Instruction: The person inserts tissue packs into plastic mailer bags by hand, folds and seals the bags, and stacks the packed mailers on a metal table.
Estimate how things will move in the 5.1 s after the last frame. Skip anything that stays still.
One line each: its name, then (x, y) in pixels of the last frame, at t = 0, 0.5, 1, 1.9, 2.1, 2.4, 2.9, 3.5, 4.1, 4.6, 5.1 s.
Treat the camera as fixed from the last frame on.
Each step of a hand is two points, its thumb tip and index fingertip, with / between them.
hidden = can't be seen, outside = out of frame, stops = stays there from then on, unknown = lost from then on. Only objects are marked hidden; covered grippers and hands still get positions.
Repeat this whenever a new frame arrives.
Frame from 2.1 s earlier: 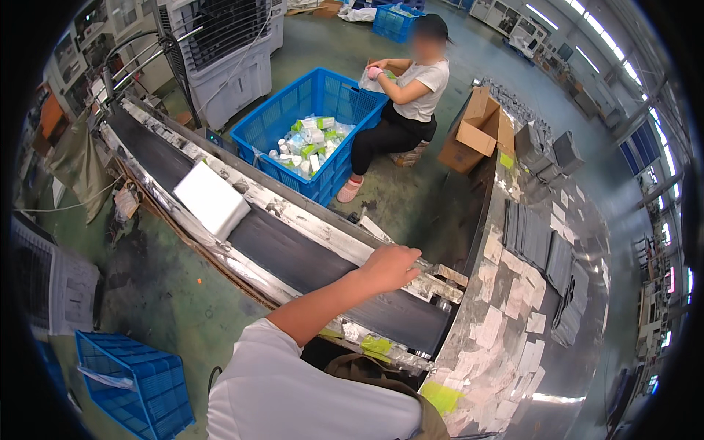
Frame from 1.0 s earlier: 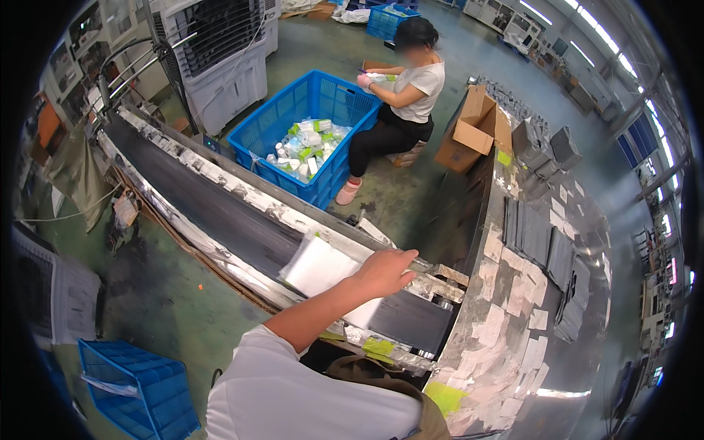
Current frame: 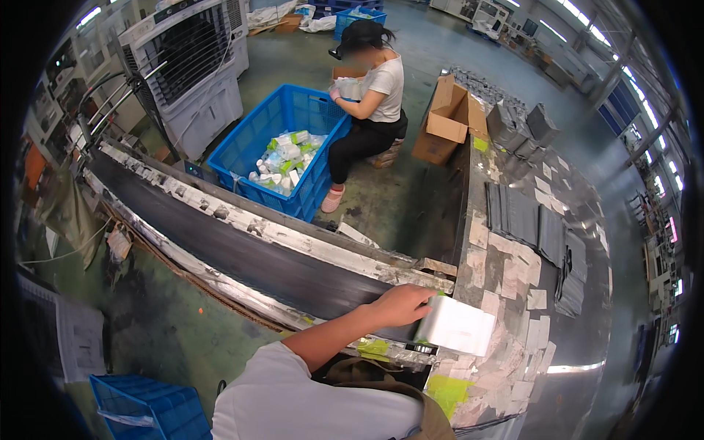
left hand: (429, 310)/(434, 293) (428, 315)/(433, 299) (426, 322)/(430, 306) (423, 330)/(427, 319) (423, 294)/(430, 270) (403, 231)/(385, 192) (356, 184)/(352, 151) (347, 192)/(328, 172) (384, 217)/(378, 197) unknown

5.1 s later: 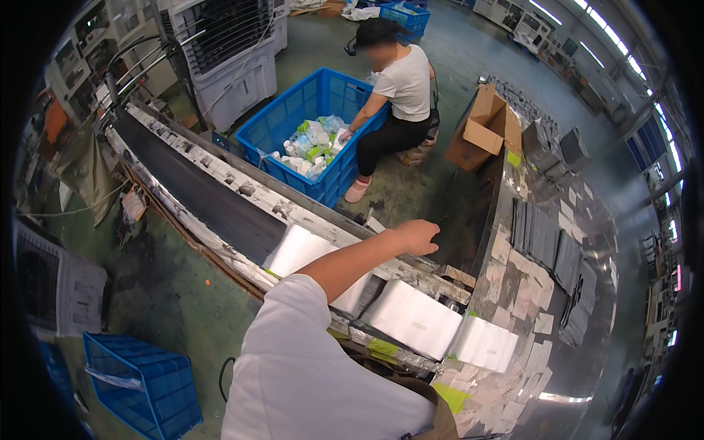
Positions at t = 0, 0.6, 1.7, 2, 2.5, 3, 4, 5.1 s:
white tissue pack: (311, 260) (311, 260) (311, 260) (311, 260) (311, 260) (311, 260) (473, 358) (498, 359)

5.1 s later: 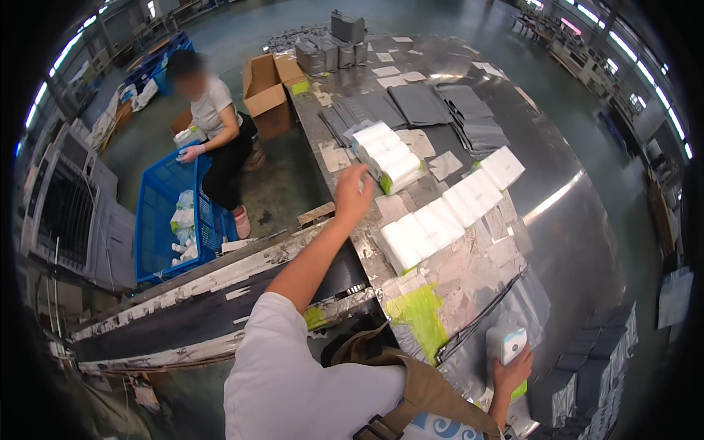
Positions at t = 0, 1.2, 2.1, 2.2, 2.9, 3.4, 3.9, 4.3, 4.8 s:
white tissue pack: (508, 352) (513, 379) (458, 384) (454, 384) (447, 383) (447, 383) (447, 383) hidden hidden
white tissue pack: (386, 156) (418, 168) stops
gray plastic mailer bag: (493, 335) (500, 335) (497, 331) (497, 331) (499, 329) (503, 330) (499, 325) (467, 359) (504, 340)
left hand: (365, 174)/(359, 161) (474, 352)/(490, 345) (462, 338)/(469, 338) (463, 338)/(469, 337) (465, 343)/(469, 342) (466, 344)/(471, 342) (454, 343)/(459, 341) (413, 369)/(412, 366) (453, 352)/(449, 341)
right hand: (500, 359)/(531, 341) (522, 379)/(525, 375) (467, 387)/(470, 379) (465, 386)/(467, 379) (476, 385)/(478, 383) (483, 380)/(486, 378) (476, 381)/(481, 381) (434, 411)/(435, 411) (462, 378)/(468, 372)

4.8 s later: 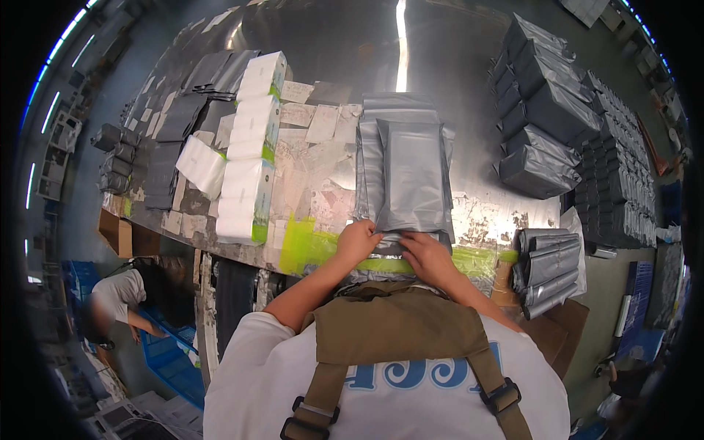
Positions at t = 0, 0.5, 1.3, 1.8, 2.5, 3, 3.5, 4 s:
white tissue pack: (245, 200) (245, 200) (245, 200) (245, 200) (245, 200) (245, 200) (274, 176) (467, 218)
gray plastic mailer bag: (415, 179) (411, 172) (408, 186) (404, 176) (432, 154) (557, 136) (533, 168) (533, 168)
left hand: (383, 236)/(371, 232) (375, 226)/(375, 231) (356, 240)/(372, 229) (364, 196)/(363, 207) (396, 184)/(395, 162) (417, 217)/(418, 188) (292, 198)/(252, 163) (398, 199)/(404, 182)
right hand: (405, 252)/(405, 242) (380, 245)/(378, 240) (479, 275)/(467, 262) (448, 205)/(445, 211) (468, 177)/(482, 146) (585, 154)/(579, 111) (363, 198)/(367, 174) (477, 224)/(492, 211)

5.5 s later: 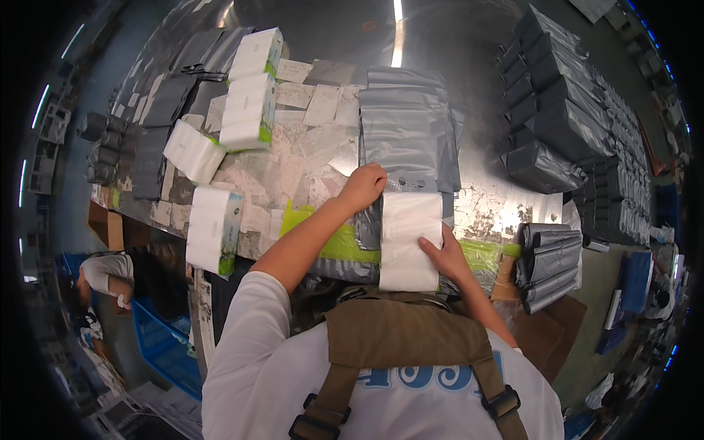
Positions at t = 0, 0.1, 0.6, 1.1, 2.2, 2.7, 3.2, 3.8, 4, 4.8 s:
gray plastic mailer bag: (408, 145) (405, 144) (408, 143) (406, 148) (407, 212) (421, 174) (411, 169) (404, 170) (401, 171) (397, 157)
left hand: (384, 183)/(383, 180) (385, 185)/(384, 182) (382, 194)/(384, 188) (380, 199)/(379, 183) (362, 278)/(361, 277) (381, 229)/(373, 228) (375, 218)/(377, 229) (366, 218)/(366, 229) (353, 221)/(353, 214) (365, 179)/(363, 195)
right hand: (425, 240)/(434, 222) (441, 225)/(446, 218) (452, 201)/(452, 198) (440, 203)/(445, 195) (438, 278)/(442, 276) (412, 252)/(410, 232) (385, 243)/(382, 233) (448, 271)/(451, 271) (550, 301)/(551, 299) (432, 184)/(433, 173)

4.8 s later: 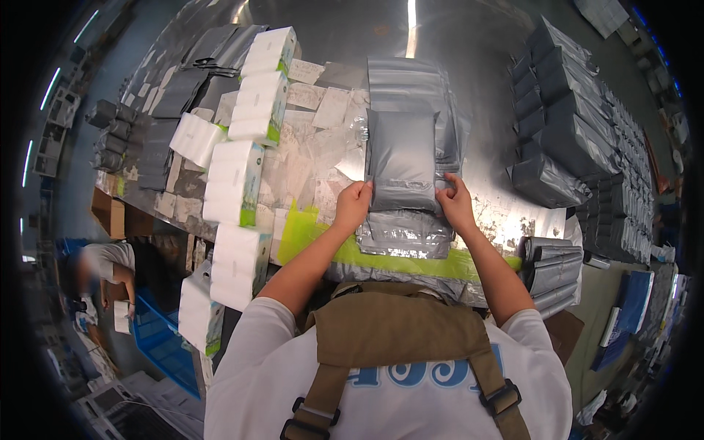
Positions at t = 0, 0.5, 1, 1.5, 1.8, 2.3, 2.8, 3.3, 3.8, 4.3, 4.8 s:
white tissue pack: (233, 183) (233, 183) (233, 183) (235, 176) (390, 162) (486, 227) (486, 222) (433, 231) (419, 241) (404, 243) (404, 243)
gray plastic mailer bag: (404, 162) (405, 158) (541, 188) (549, 206) stops
gray plastic mailer bag: hidden hidden (404, 144) (404, 144) (404, 144) (412, 142) (404, 152) (404, 143) (405, 143) (399, 141) (406, 158)
left hand: (371, 183)/(368, 198) (372, 192)/(373, 169) (407, 224)/(411, 199) (251, 190)/(210, 169) (389, 227)/(353, 176) (401, 205)/(409, 186) (406, 234)/(419, 208) (387, 213)/(389, 204) (384, 198)/(385, 196) (385, 191)/(385, 189) (373, 211)/(375, 205)
right hand: (437, 190)/(439, 180) (433, 170)/(442, 155) (557, 229)/(565, 187) (464, 204)/(466, 167) (391, 196)/(426, 159) (495, 240)/(504, 228) (494, 240)/(503, 225) (443, 248)/(453, 221) (428, 258)/(440, 232) (445, 197)/(444, 188) (438, 212)/(442, 209)

